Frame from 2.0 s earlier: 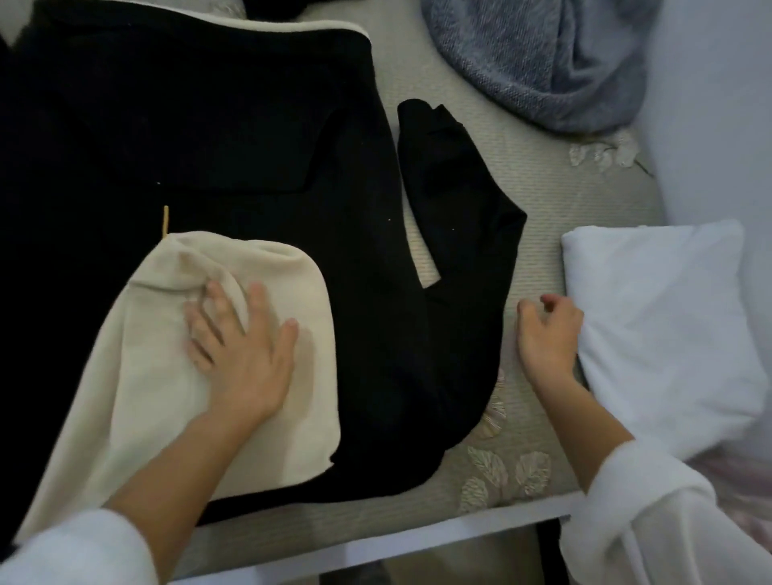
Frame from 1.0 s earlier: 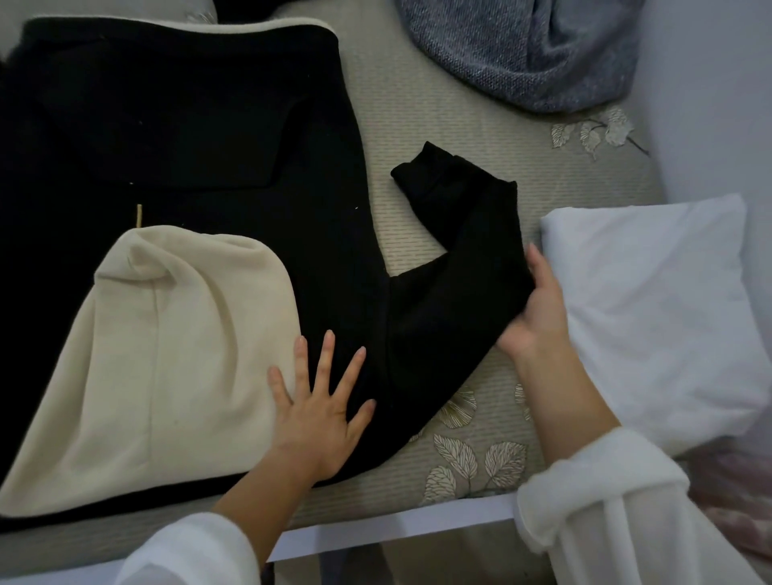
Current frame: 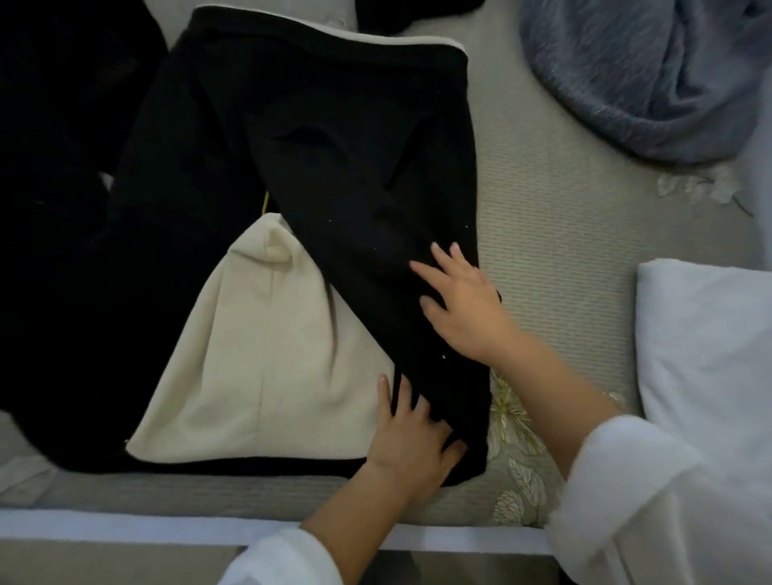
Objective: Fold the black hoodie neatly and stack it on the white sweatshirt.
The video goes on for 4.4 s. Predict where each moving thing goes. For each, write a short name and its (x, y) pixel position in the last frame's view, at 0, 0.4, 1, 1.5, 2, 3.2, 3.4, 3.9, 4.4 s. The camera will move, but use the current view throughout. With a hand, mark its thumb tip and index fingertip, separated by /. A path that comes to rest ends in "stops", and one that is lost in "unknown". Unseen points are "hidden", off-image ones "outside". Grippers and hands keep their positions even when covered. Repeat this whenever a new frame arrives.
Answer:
black hoodie with cream hood: (289, 253) (299, 244) (294, 238) (267, 238) (213, 221) (274, 244) (275, 251) (279, 248) (291, 247)
left hand: (464, 435)/(465, 387) (342, 283)/(343, 247) (344, 282)/(342, 236) outside outside (249, 320)/(271, 263) (216, 343)/(221, 264) (238, 338)/(243, 283) (222, 307)/(210, 256)
right hand: (419, 293)/(412, 253) (398, 352)/(407, 292) (390, 335)/(406, 291) (161, 299)/(162, 236) (163, 301)/(167, 243) (341, 254)/(326, 239) (304, 229)/(330, 230) (365, 198)/(388, 172) (276, 280)/(270, 223)

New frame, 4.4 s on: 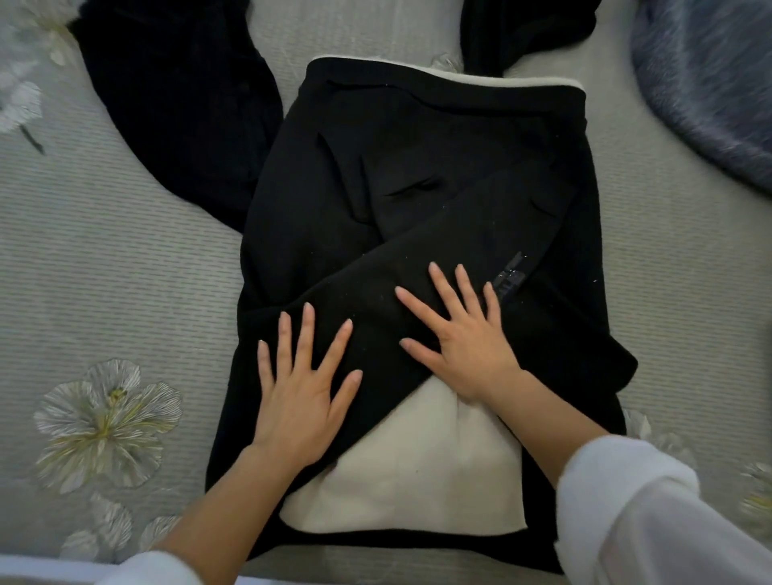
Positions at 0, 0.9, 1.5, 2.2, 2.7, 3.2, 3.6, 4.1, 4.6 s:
black hoodie with cream hood: (422, 308) (425, 309) (449, 353) (450, 431) (442, 339) (438, 327) (436, 333) (431, 339) (457, 366)
left hand: (355, 370)/(340, 317) (365, 539)/(386, 446) (351, 557)/(395, 555) (313, 414)/(341, 436) (340, 216)/(347, 214) (407, 315)/(397, 265) (404, 311)/(397, 261) (270, 338)/(212, 322) (277, 348)/(265, 344)
right hand: (403, 339)/(401, 282) (457, 560)/(435, 461) (551, 545)/(490, 539) (607, 461)/(589, 406) (590, 242)/(591, 236) (496, 308)/(502, 260) (487, 303)/(500, 254) (566, 346)/(596, 349) (633, 393)/(628, 376)

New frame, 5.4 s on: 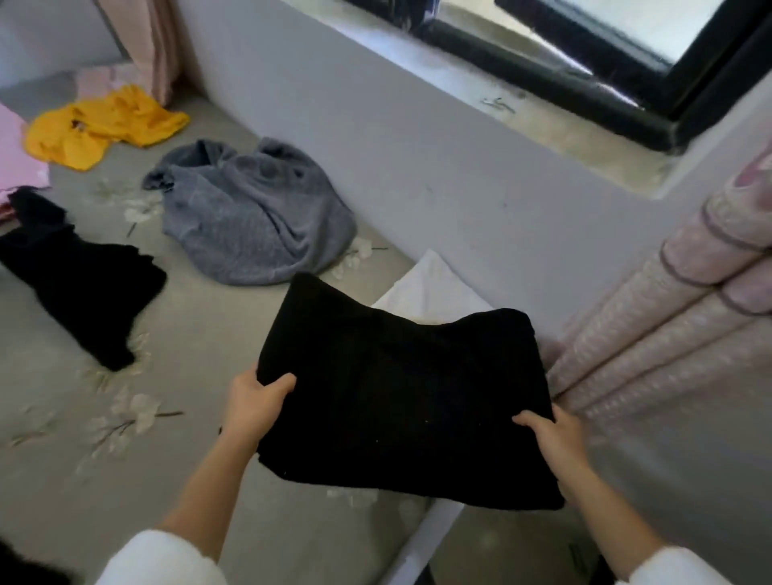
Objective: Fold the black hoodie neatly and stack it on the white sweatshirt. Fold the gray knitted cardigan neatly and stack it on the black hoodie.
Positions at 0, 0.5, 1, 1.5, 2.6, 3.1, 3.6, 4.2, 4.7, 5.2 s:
black hoodie with cream hood: (404, 404) (459, 299) (454, 322) (443, 326) (421, 332) stops
gray knitted cardigan: (256, 215) (256, 215) (256, 215) (256, 215) (268, 221) (249, 262) (245, 379) (273, 481) (244, 488) (252, 478)
left hand: (295, 380)/(292, 387) (388, 238)/(389, 225) (447, 349)/(415, 312) (441, 351)/(416, 320) (256, 358)/(224, 349) (205, 356)/(209, 352) (201, 472)/(207, 463) (168, 582)/(121, 584) (198, 424)/(188, 427) (255, 410)/(248, 411)
right hand: (511, 416)/(512, 403) (519, 368)/(532, 367) (481, 353)/(513, 323) (481, 358)/(509, 325) (304, 272)/(295, 252) (245, 337)/(234, 335) (269, 478)/(272, 472) (337, 384)/(362, 367) (348, 531)/(351, 526) (367, 412)/(369, 422)

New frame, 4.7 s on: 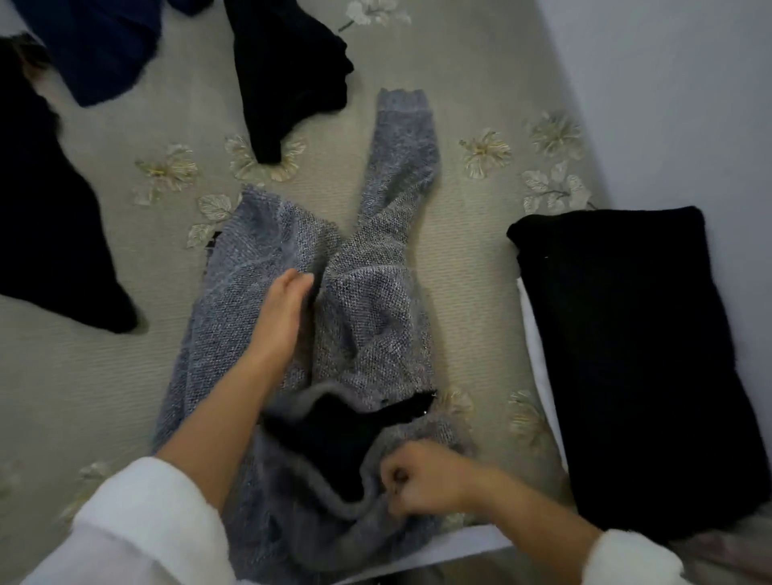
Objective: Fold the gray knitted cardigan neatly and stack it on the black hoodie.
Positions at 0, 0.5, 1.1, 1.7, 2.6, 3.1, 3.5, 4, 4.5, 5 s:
gray knitted cardigan: (320, 374) (333, 352) (310, 422) hidden outside hidden hidden hidden (87, 317) (204, 313)
left hand: (312, 271)/(298, 266) (368, 297)/(358, 292) (219, 341)/(240, 343) unknown
right hand: (395, 505)/(400, 501) (481, 388)/(478, 402) (407, 436)/(405, 447) outside (398, 414)/(385, 424) outside outside unknown

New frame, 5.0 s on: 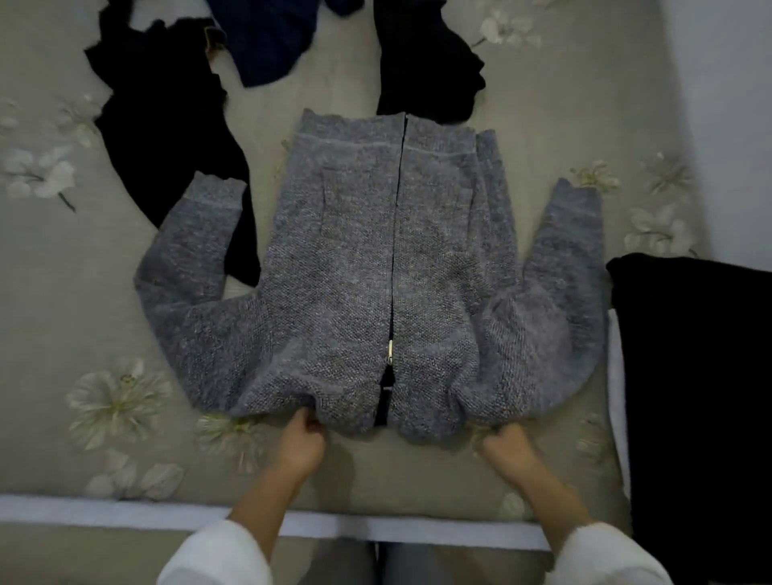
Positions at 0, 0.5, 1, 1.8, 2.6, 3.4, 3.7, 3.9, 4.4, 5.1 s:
gray knitted cardigan: (386, 289) (387, 278) (381, 289) (394, 268) (387, 346) (389, 334) (385, 329) (389, 327) (387, 329) (404, 339)
left hand: (318, 431)/(321, 411) (339, 368)/(338, 392) (348, 520)/(346, 509) (344, 303)/(356, 294) (350, 495)/(358, 453) (349, 323)/(331, 320) (395, 389)/(394, 351) (407, 384)/(404, 343) (468, 412)/(462, 368) (533, 474)/(532, 431)
right hand: (478, 444)/(478, 443) (480, 360)/(475, 363) (442, 509)/(430, 474) (471, 323)/(459, 318) (433, 476)/(426, 456) (435, 352)/(441, 354) (427, 382)/(424, 362) (462, 355)/(456, 340) (559, 371)/(571, 373) (655, 321)/(665, 317)

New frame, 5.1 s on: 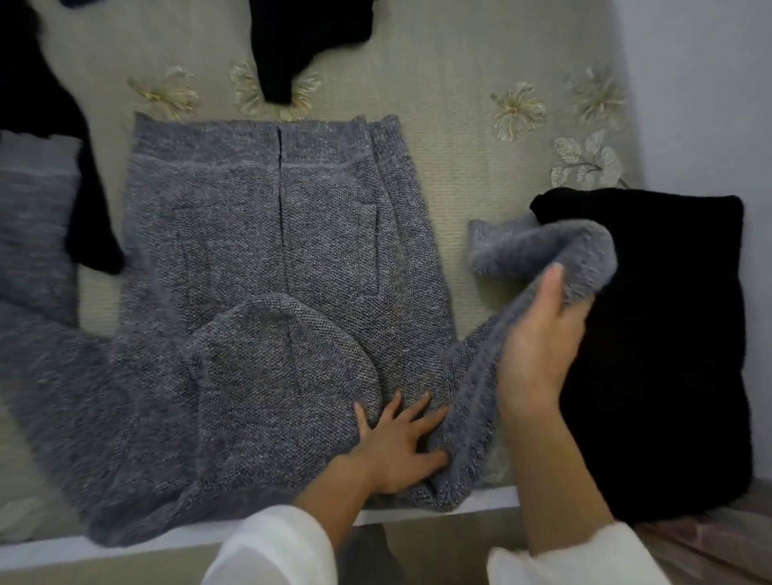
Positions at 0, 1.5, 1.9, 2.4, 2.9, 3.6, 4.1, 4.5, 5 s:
gray knitted cardigan: (283, 320) (296, 302) (294, 300) (282, 315) (284, 325) (259, 332) (249, 319) (215, 330) (180, 331)
left hand: (448, 451)/(451, 401) (266, 229)/(265, 231) (261, 243)/(225, 230) (379, 480)/(406, 458) (417, 494)/(427, 433) (110, 442)/(118, 417) (50, 430)/(66, 415) outside/(22, 405) outside
right hand: (557, 269)/(574, 261) (404, 322)/(412, 324) (414, 307)/(432, 305) (440, 344)/(450, 357) (435, 370)/(428, 333) (265, 369)/(260, 319) (164, 440)/(162, 397) (53, 477)/(85, 429) (87, 448)/(87, 447)

